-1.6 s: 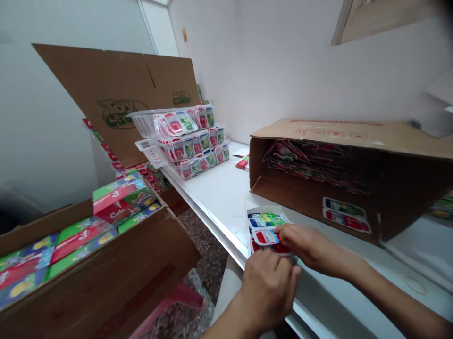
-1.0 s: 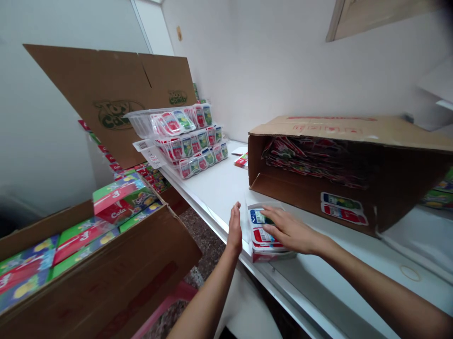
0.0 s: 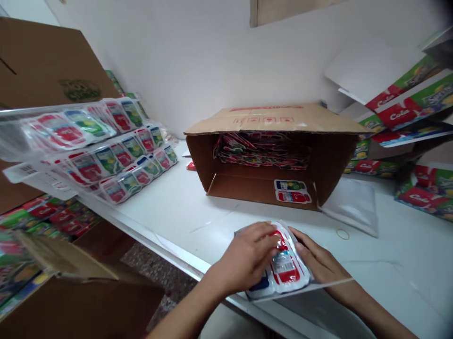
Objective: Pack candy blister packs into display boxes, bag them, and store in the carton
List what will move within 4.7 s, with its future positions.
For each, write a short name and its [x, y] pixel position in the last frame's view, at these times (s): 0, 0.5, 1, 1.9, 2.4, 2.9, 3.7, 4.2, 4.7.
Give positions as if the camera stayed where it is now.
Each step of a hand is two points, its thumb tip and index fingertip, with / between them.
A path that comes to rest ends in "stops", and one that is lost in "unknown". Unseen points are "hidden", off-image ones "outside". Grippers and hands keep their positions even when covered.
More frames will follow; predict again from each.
stack of candy blister packs: [277, 261] [275, 254] [275, 262] [271, 265] [266, 261] [267, 259] hidden hidden hidden
left hand: [273, 258]/[283, 242] [295, 281]/[296, 260] [299, 221]/[288, 219] [281, 230]/[281, 223] [249, 247]/[236, 240] [246, 304]/[249, 253] [251, 247]/[240, 231] [248, 234]/[244, 229] [249, 235]/[245, 230]
right hand: [296, 244]/[288, 230] [305, 258]/[294, 244] [305, 258]/[295, 242] [296, 263]/[290, 245] [295, 266]/[289, 247] [310, 294]/[296, 273] [289, 253]/[290, 230] [281, 243]/[276, 227] [262, 236]/[256, 227]

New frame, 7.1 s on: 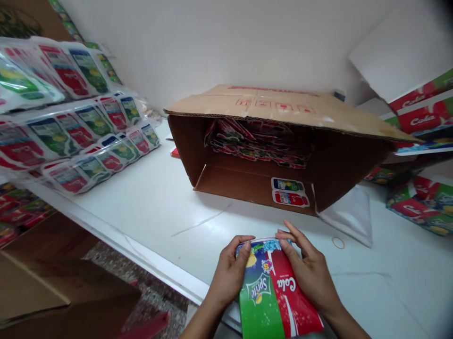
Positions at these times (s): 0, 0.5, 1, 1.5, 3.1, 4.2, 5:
red and green Cola/Sprite display box: [275, 287] [276, 288] [279, 284] [289, 293] [309, 305] stops
clear plastic bag: hidden hidden hidden hidden hidden [286, 198] [271, 202]
left hand: [253, 242]/[255, 242] [261, 243]/[260, 243] [273, 239]/[269, 241] [277, 253]/[277, 241] [308, 238]/[296, 213] [257, 210]/[255, 210] [270, 202]/[250, 182]
right hand: [284, 241]/[285, 224] [281, 239]/[276, 238] [314, 255]/[296, 242] [350, 299]/[319, 260] unknown

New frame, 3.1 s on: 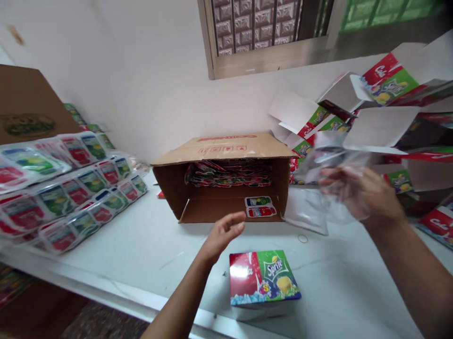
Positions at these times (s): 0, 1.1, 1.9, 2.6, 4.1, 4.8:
clear plastic bag: hidden [242, 209] [231, 213] [250, 226] [295, 288] [283, 284]
left hand: [245, 227]/[246, 217] [220, 221]/[222, 223] [229, 213]/[215, 202] [234, 236]/[234, 229] [240, 307]/[234, 272] [247, 321]/[229, 254]

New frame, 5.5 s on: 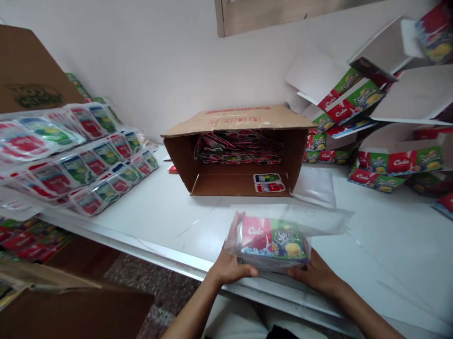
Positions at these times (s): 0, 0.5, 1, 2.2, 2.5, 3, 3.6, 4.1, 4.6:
red and green Cola/Sprite display box: [273, 242] [273, 240] [267, 236] [259, 221] [255, 225] [254, 228] [254, 222] [253, 219] [256, 217]
clear plastic bag: [283, 234] [274, 233] [264, 227] [258, 227] [255, 229] [258, 230] [255, 228] stops
left hand: [259, 275]/[247, 217] [263, 265]/[254, 229] [254, 235]/[244, 221] [244, 239]/[239, 217] [250, 250]/[245, 219] [250, 255]/[262, 233] [260, 243]/[266, 231] [244, 235]/[228, 210] [237, 245]/[228, 226]
right hand: [287, 266]/[284, 235] [287, 275]/[281, 245] [281, 260]/[284, 226] [277, 239]/[280, 244] [264, 260]/[270, 266] [280, 208]/[285, 219] [282, 202]/[283, 194] [260, 246]/[274, 210] [270, 236]/[275, 219]

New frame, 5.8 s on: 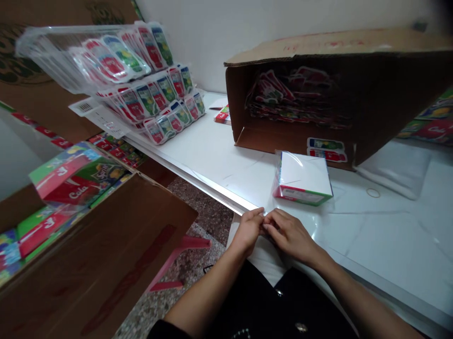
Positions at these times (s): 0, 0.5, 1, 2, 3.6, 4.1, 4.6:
red and green Cola/Sprite display box: [304, 179] [304, 179] [304, 179] [303, 173] [303, 181] [247, 200] [153, 232]
clear plastic bag: [302, 185] [302, 185] [302, 185] [302, 177] [303, 181] [248, 201] [158, 234]
left hand: [266, 215]/[266, 209] [256, 205]/[260, 209] [264, 197]/[287, 204] [279, 191]/[288, 180] [294, 170]/[279, 163] [277, 190]/[261, 170] [18, 313]/[112, 247]

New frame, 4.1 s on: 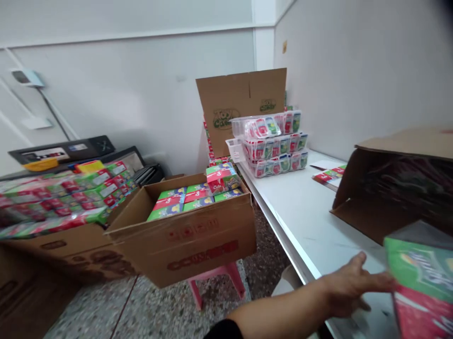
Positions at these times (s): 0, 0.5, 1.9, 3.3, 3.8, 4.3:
red and green Cola/Sprite display box: [343, 275] [254, 234] [194, 187] hidden hidden hidden
clear plastic bag: [343, 277] [254, 238] [194, 187] hidden hidden hidden
left hand: [408, 295]/[376, 255] [212, 226]/[241, 226] [186, 183]/[183, 182] unknown

